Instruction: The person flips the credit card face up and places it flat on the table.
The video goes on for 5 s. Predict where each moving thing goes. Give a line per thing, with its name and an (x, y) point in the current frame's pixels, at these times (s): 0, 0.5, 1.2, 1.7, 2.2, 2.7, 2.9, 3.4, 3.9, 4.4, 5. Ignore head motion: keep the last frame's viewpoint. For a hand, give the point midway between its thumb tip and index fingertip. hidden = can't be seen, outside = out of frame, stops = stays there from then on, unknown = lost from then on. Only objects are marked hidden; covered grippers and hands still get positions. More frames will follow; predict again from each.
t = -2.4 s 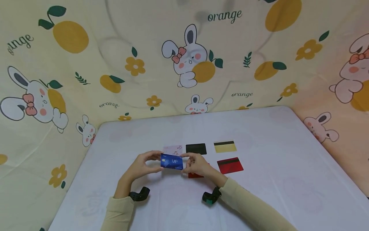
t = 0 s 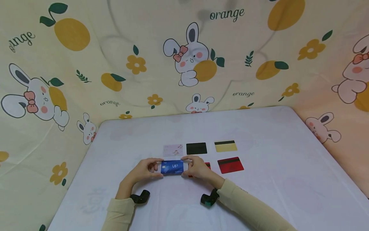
left hand: (166, 169) (167, 170) (167, 170) (167, 170) (173, 164) (187, 154) (188, 152) (191, 149) stops
right hand: (185, 167) (185, 169) (184, 169) (184, 169) (189, 162) (203, 152) (206, 150) (208, 147) stops

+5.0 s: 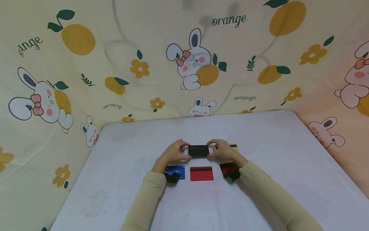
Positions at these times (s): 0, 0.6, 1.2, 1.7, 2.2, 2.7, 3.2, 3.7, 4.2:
left hand: (194, 152) (194, 152) (194, 152) (197, 154) (198, 155) (199, 151) (205, 148) stops

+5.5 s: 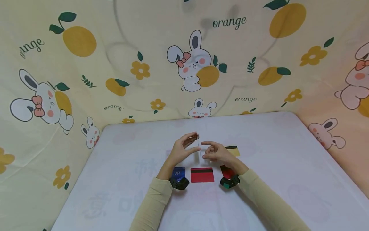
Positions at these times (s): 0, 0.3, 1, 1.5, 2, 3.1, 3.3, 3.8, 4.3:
left hand: (202, 140) (202, 140) (201, 139) (202, 140) (201, 141) (196, 145) (197, 146) (196, 147) (196, 149)
right hand: (206, 149) (204, 150) (204, 151) (205, 151) (207, 150) (212, 148) stops

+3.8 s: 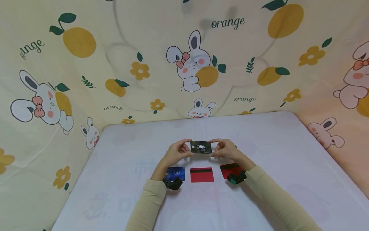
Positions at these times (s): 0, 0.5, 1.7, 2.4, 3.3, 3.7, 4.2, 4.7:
left hand: (195, 147) (196, 149) (195, 153) (194, 154) (195, 154) (195, 153) (195, 152) (195, 156)

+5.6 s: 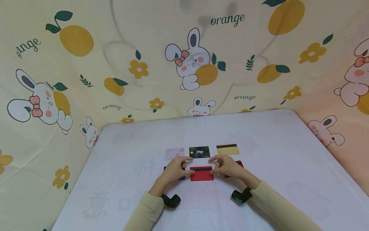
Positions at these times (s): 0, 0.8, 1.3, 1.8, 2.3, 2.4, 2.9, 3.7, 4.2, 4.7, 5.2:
left hand: (198, 166) (197, 174) (197, 174) (197, 174) (197, 173) (197, 172) (198, 171) (199, 171) (201, 172) stops

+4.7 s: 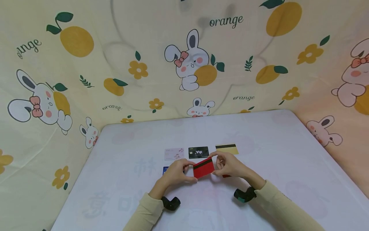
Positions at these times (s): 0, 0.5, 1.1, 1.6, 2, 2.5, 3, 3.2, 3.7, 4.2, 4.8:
left hand: (200, 173) (202, 173) (201, 170) (206, 167) (207, 167) (206, 165) (204, 163) (203, 162) (203, 160) (203, 158) (201, 157)
right hand: (214, 165) (211, 163) (211, 163) (209, 165) (208, 166) (206, 164) (206, 167) (206, 167) (204, 167) (204, 168) (207, 167)

